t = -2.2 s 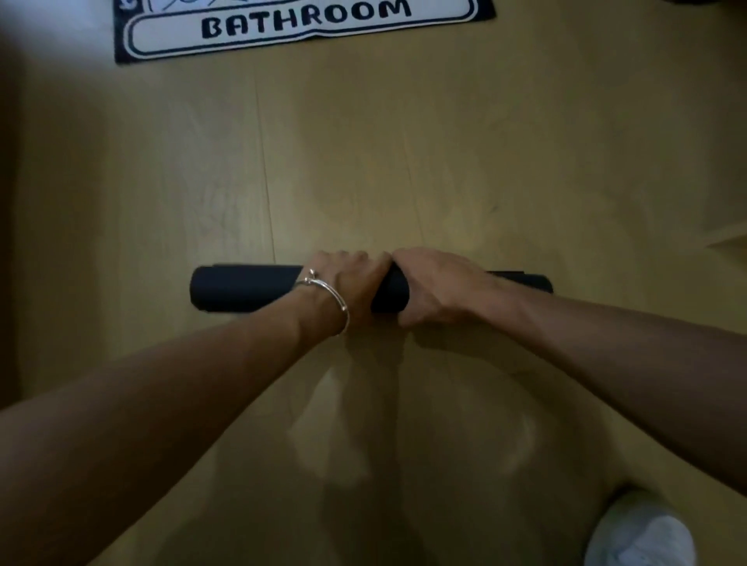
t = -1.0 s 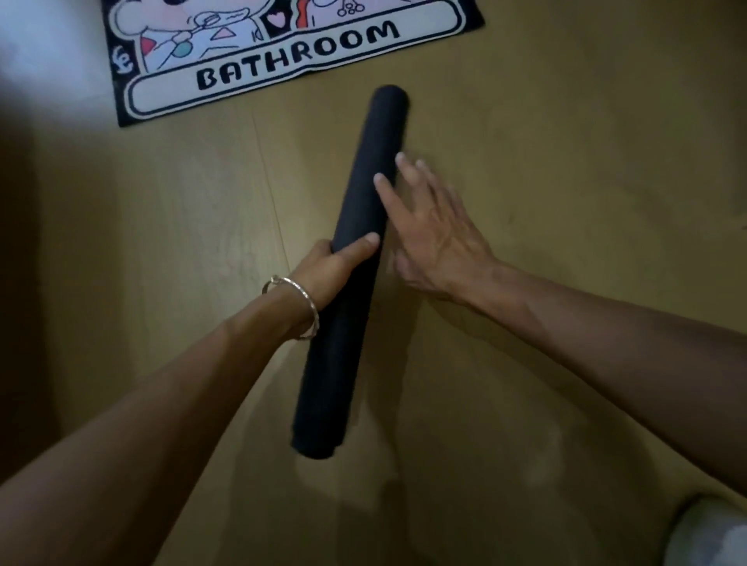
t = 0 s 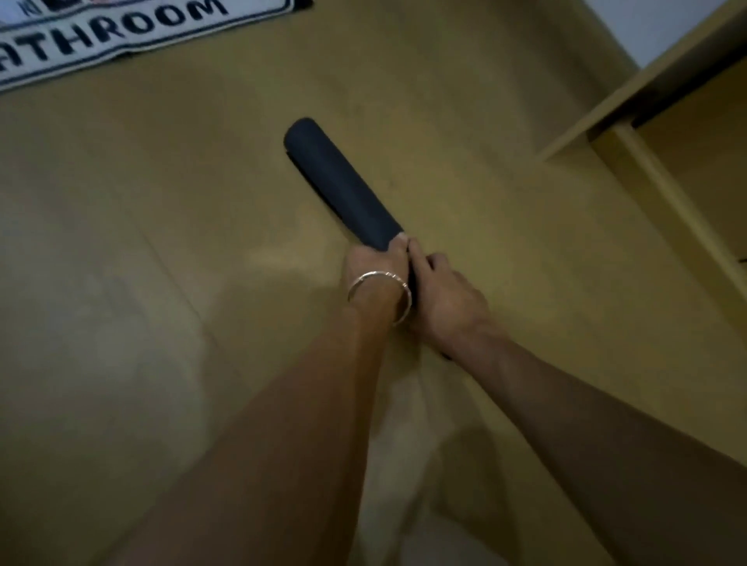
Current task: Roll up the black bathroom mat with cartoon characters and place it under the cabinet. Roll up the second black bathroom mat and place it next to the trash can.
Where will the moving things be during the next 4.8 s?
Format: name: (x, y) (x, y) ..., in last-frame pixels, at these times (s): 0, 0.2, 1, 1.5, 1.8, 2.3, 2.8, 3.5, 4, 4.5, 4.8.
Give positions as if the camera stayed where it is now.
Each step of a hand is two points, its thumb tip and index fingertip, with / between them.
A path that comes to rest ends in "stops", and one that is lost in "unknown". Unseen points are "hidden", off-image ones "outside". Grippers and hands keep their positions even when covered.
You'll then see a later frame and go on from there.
black cartoon bathroom mat: (379, 233) (382, 251) (486, 291) outside outside outside outside outside stops
left hand: (407, 233)/(396, 251) (394, 252)/(367, 261) (466, 257)/(441, 265) (732, 316)/(707, 317) (707, 273)/(670, 273) (717, 303)/(701, 298) (727, 319)/(726, 325) (568, 332)/(531, 302) (678, 305)/(627, 223) unknown
right hand: (401, 294)/(410, 230) (390, 307)/(402, 252) (488, 335)/(498, 272) outside (728, 336)/outside (731, 334)/outside (722, 331)/outside (587, 358)/(580, 335) outside/(676, 330) unknown

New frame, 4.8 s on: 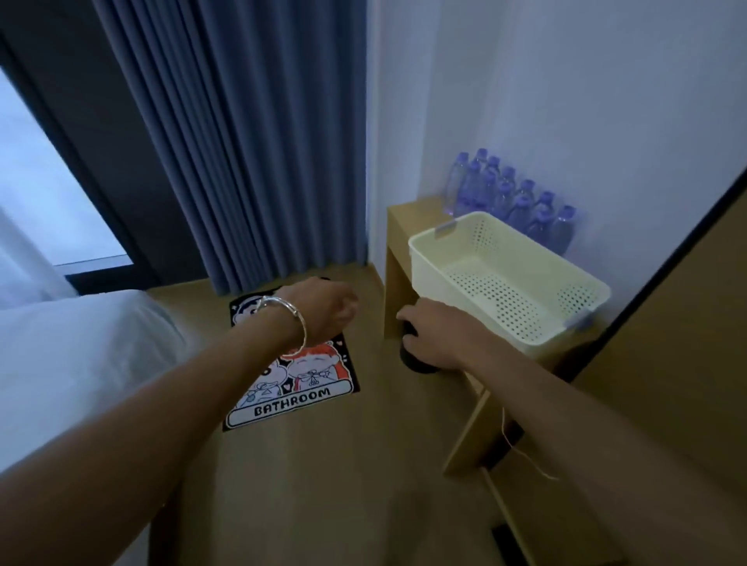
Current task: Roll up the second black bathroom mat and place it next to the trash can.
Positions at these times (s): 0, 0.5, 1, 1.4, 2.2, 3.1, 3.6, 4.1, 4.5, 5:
black cartoon bathroom mat: (289, 376) (289, 376) (289, 376) (289, 376) (289, 376) (301, 375) (315, 379) (330, 383) stops
left hand: (360, 298)/(358, 299) (257, 277)/(266, 281) (138, 275)/(149, 278) (218, 248)/(224, 251) (246, 321)/(251, 319) (232, 421)/(226, 416) unknown
right hand: (404, 331)/(396, 313) (327, 304)/(329, 290) (194, 265)/(196, 262) (256, 242)/(251, 239) (255, 317)/(256, 317) (268, 414)/(269, 414) (253, 423)/(261, 416) (293, 420)/(294, 421) (286, 418)/(291, 422) (309, 395)/(307, 397)

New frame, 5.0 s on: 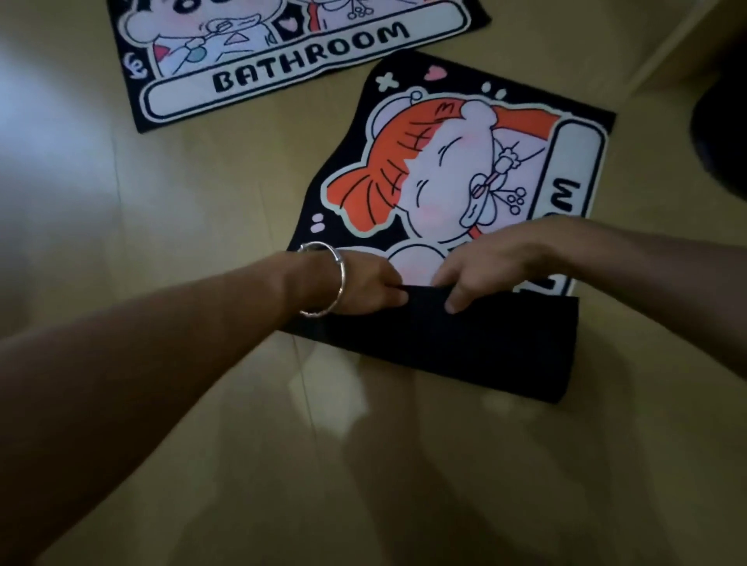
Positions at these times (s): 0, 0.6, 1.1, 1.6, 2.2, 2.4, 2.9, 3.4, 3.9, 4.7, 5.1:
black cartoon bathroom mat: (444, 239) (442, 247) (440, 245) (437, 255) (432, 275) (435, 278) (432, 273) (431, 270) (424, 270) (422, 266) (420, 264)
left hand: (414, 289)/(397, 301) (418, 355)/(405, 310) (383, 375)/(393, 343) (389, 397)/(410, 377) (416, 417)/(427, 398) (434, 418)/(442, 392) (430, 410)/(437, 385) (426, 408)/(428, 388) (421, 421)/(426, 401) (431, 401)/(435, 371) (427, 391)/(432, 363)
right hand: (443, 310)/(432, 319) (429, 320)/(408, 318) (401, 370)/(410, 378) (429, 417)/(419, 408) (443, 429)/(431, 411) (445, 424)/(440, 424) (450, 422)/(441, 413) (448, 413)/(434, 387) (449, 413)/(437, 391) (455, 408)/(440, 388) (453, 397)/(441, 375)

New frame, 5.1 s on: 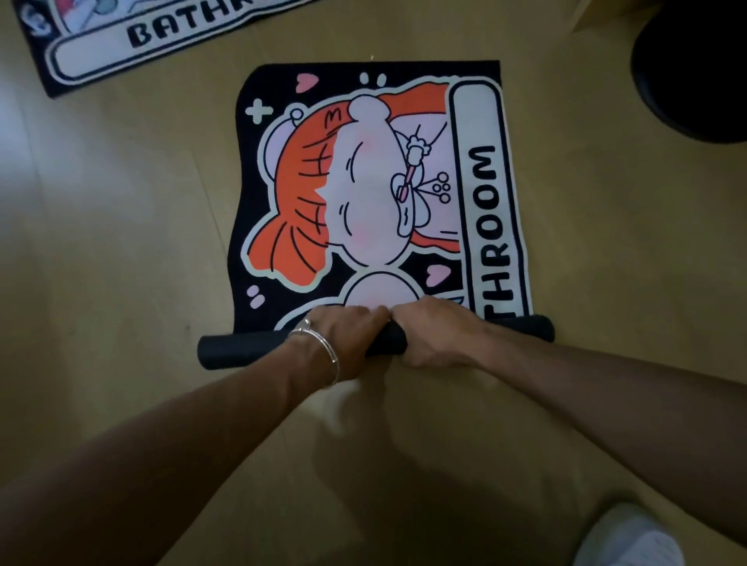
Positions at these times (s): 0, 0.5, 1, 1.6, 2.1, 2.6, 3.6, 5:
black cartoon bathroom mat: (376, 224) (375, 216) (375, 217) (367, 228) (357, 232) (363, 241) (361, 258) (363, 287)
left hand: (377, 343)/(382, 316) (380, 326)/(382, 304) (377, 320)/(388, 286) (376, 327)/(382, 292) (375, 332)/(377, 303) (375, 319)/(378, 284) (369, 322)/(372, 284) (367, 325)/(366, 281)
right hand: (404, 347)/(392, 327) (407, 323)/(394, 303) (402, 329)/(393, 305) (401, 323)/(390, 300) (396, 323)/(390, 299) (397, 330)/(385, 301) (390, 336)/(377, 303) (378, 328)/(370, 287)

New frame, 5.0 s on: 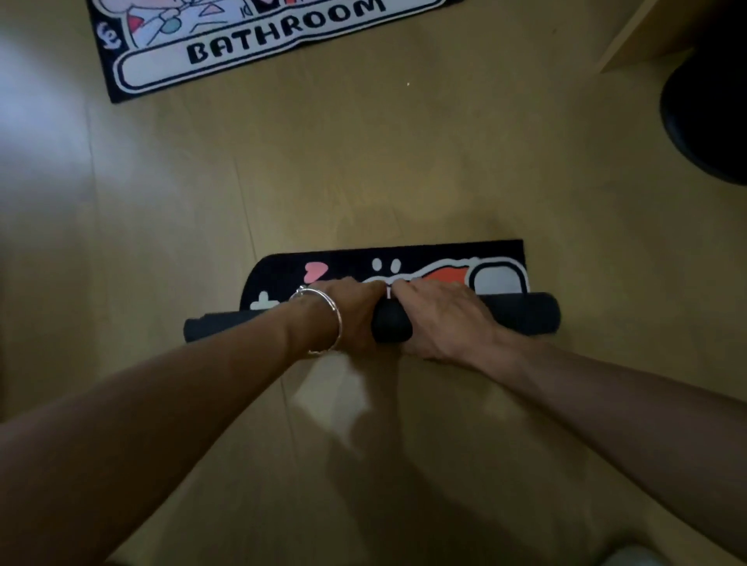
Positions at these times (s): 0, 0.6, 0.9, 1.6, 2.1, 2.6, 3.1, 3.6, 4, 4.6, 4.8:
black cartoon bathroom mat: (383, 299) (369, 317) (363, 317) (383, 288) (405, 313) (405, 343) (420, 260) (460, 223) (581, 218) (704, 289) outside
left hand: (384, 336)/(386, 294) (372, 326)/(370, 284) (367, 328)/(370, 284) (355, 289)/(379, 227) (349, 288)/(367, 215) (286, 192)/(292, 214) (358, 195)/(288, 183) (461, 184)/(459, 192) (604, 229)/(596, 219) (711, 298)/outside outside
right hand: (395, 340)/(390, 299) (383, 346)/(382, 296) (378, 342)/(379, 299) (379, 319)/(386, 285) (371, 319)/(382, 289) (378, 368)/(374, 324) (386, 265)/(407, 227) (437, 232)/(438, 184) (601, 235)/(589, 168) (720, 320)/(743, 275) outside

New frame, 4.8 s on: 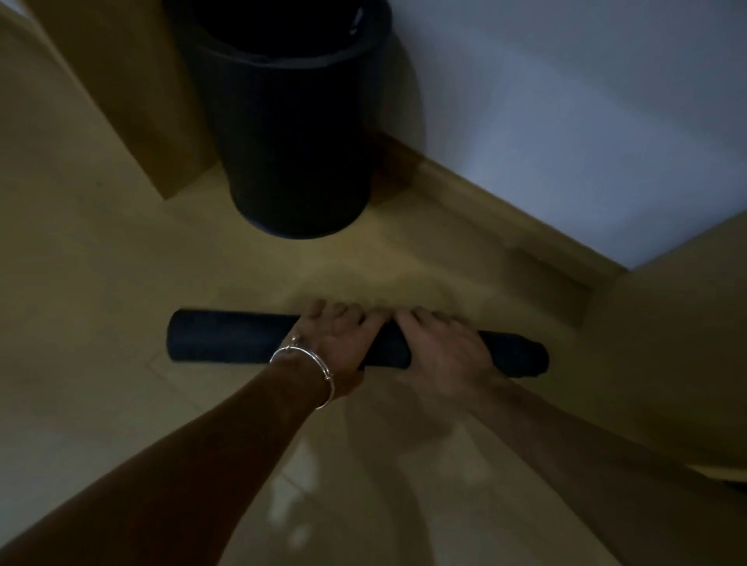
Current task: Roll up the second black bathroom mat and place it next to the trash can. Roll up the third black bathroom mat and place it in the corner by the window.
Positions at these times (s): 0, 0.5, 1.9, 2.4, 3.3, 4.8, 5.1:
black cartoon bathroom mat: (360, 342) (456, 290) (497, 245) (494, 242) (481, 237) hidden hidden
left hand: (366, 350)/(387, 298) (398, 331)/(423, 279) (331, 316)/(349, 269) (337, 320)/(354, 275) (269, 348)/(286, 299) unknown
right hand: (388, 363)/(393, 319) (455, 316)/(468, 286) (485, 273)/(508, 241) (469, 274)/(508, 230) (446, 251)/(465, 235) unknown

